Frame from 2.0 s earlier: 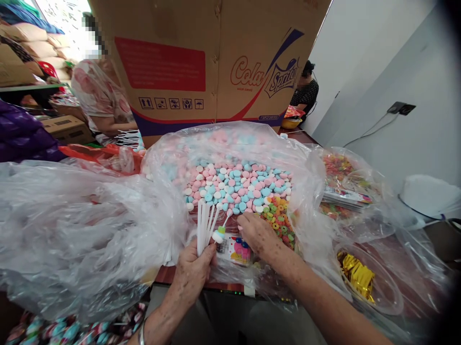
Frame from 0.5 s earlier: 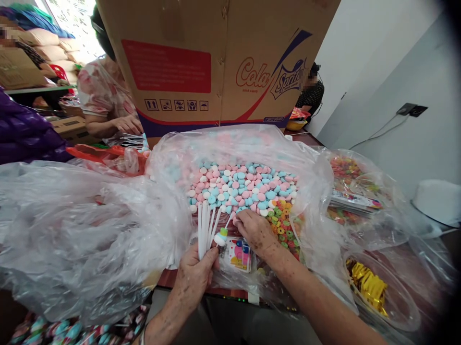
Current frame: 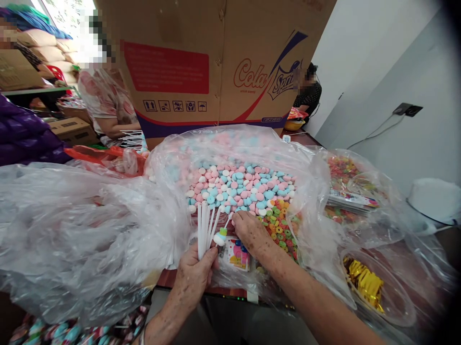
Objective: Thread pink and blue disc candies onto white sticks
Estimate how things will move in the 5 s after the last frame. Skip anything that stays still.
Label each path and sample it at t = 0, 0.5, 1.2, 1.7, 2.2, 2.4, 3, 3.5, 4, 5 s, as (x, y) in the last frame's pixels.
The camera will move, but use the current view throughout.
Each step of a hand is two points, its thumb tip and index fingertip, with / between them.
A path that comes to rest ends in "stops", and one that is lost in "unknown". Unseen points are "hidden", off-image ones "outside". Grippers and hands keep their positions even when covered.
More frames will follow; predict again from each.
bunch of white sticks: (206, 230) (218, 232) (216, 231) (213, 232) (209, 231) (208, 230) (208, 232) (212, 232) (226, 237) (224, 236)
white candy skewer stick: (223, 232) (232, 236) (229, 234) (227, 234) (225, 235) (224, 235) (224, 235) (227, 237) (237, 245) (235, 242)
pair of pink disc candies: (234, 221) (244, 215) (236, 218) (232, 223) (227, 227) (226, 228) (227, 228) (230, 231) (241, 239) (239, 237)
left hand: (219, 245)/(214, 254) (222, 251)/(223, 258) (221, 248)/(218, 265) (221, 250)/(218, 257) unknown
right hand: (238, 223)/(232, 223) (244, 215)/(247, 213) (241, 220)/(234, 215) (236, 226)/(227, 218) (256, 224)/(248, 218) (265, 226)/(264, 229) (256, 233)/(254, 239) (256, 238)/(252, 239) (251, 226)/(250, 221) (251, 233)/(247, 223)

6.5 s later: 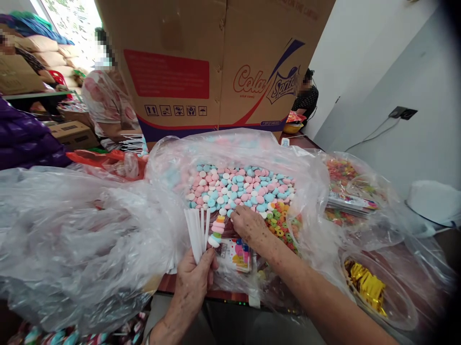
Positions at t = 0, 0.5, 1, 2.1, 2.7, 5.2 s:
bunch of white sticks: (198, 234) (198, 234) (199, 235) (209, 236) (221, 236) (215, 240)
white candy skewer stick: (217, 234) (218, 233) (217, 234) (225, 237) (232, 241) (408, 263)
pair of pink disc candies: (218, 227) (219, 227) (219, 227) (227, 231) (235, 235) hidden
orange gummy ring: (220, 219) (222, 219) (221, 219) (231, 223) (239, 228) hidden
blue and white disc candies: hidden (243, 216) (234, 231) (240, 221) (245, 219) hidden
left hand: (214, 247)/(210, 259) (216, 247)/(211, 260) (216, 248)/(211, 255) (221, 251)/(218, 261) (226, 255)/(227, 263) (235, 244)/(232, 241)
right hand: (236, 221)/(231, 222) (243, 222)/(235, 217) (240, 232)/(231, 230) (240, 223)/(238, 221) (247, 220)/(247, 214) (358, 230)/(355, 212)

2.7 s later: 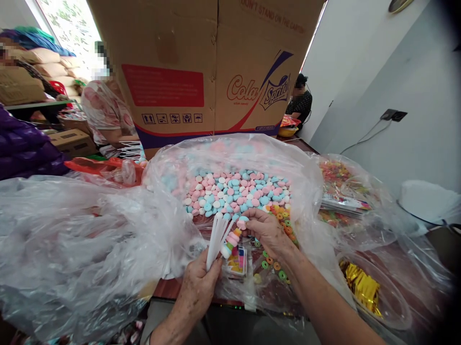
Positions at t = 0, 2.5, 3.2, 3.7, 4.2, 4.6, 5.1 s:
bunch of white sticks: (217, 240) (210, 243) (222, 248) (203, 237) (206, 246) stops
white candy skewer stick: (230, 245) (401, 262) stops
white candy skewer stick: hidden hidden (241, 240) (225, 241) stops
pair of pink disc candies: (233, 239) hidden (394, 256) stops
orange gummy ring: (237, 232) hidden (386, 249) stops
blue and white disc candies: (243, 222) hidden (380, 243) stops
left hand: (222, 258)/(223, 267) (229, 246)/(227, 244) (246, 262)/(240, 284) (224, 252)/(219, 258) (224, 256)/(220, 260) stops
right hand: (242, 223)/(242, 217) (348, 230)/(344, 213) (241, 256)/(237, 266) (267, 234)/(262, 239) (252, 233)/(251, 237) (243, 227)/(237, 226) (246, 229)/(239, 226)

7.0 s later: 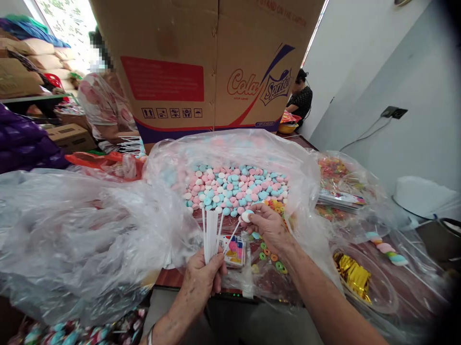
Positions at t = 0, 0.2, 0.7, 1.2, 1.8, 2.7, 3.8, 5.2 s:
bunch of white sticks: (211, 238) (217, 237) (218, 237) (218, 239) (213, 239) (213, 238) (212, 238) (224, 242)
white candy skewer stick: (231, 240) (234, 240) (233, 242) (232, 243) (232, 239) (232, 236) (233, 236) (242, 246)
blue and white disc candies: (247, 217) (247, 218) (245, 221) (242, 224) (229, 244) (230, 242) (230, 242) (239, 249)
right hand: (248, 214)/(251, 212) (249, 216)/(251, 215) (245, 220)/(244, 217) (244, 229)/(237, 222) (245, 238)/(237, 225) (267, 231)/(265, 234) (267, 247)/(268, 254) (250, 238)/(248, 234)

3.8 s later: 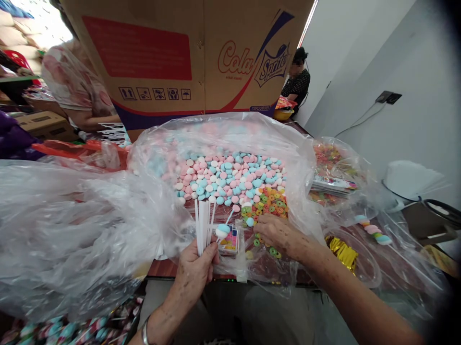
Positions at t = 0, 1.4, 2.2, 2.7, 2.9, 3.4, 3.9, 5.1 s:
bunch of white sticks: (204, 228) (217, 231) (197, 227) stops
white candy skewer stick: (225, 225) (234, 234) (220, 223) stops
blue and white disc candies: (223, 231) (232, 237) (216, 231) stops
green gummy ring: hidden (241, 224) (220, 222) stops
left hand: (218, 242)/(215, 243) (222, 246)/(225, 247) (215, 238)/(211, 242) stops
right hand: (260, 234)/(260, 240) (243, 226)/(240, 222) (237, 200)/(229, 201) (235, 210)/(234, 212) (231, 217)/(228, 219) (226, 214)/(223, 215) (230, 207)/(225, 206) (228, 209)/(224, 205)

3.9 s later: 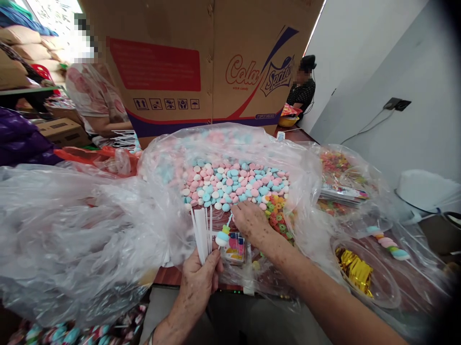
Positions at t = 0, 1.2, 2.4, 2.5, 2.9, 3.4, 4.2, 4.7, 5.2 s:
bunch of white sticks: (202, 236) (201, 235) (210, 234) (210, 234) (208, 234) (205, 234) (206, 235) (210, 234) (214, 237)
pair of pink disc candies: hidden (233, 216) (233, 217) (232, 218) (223, 231) (228, 225) stops
dark green gummy ring: hidden hidden hidden hidden hidden hidden (254, 222) (227, 214) hidden
right hand: (236, 215)/(231, 213) (235, 217)/(230, 212) (237, 220)/(225, 209) (237, 221)/(225, 209) (227, 237)/(215, 226) (257, 230)/(255, 234) (255, 222)/(254, 222) (228, 217)/(223, 214) (84, 174)/(68, 174)

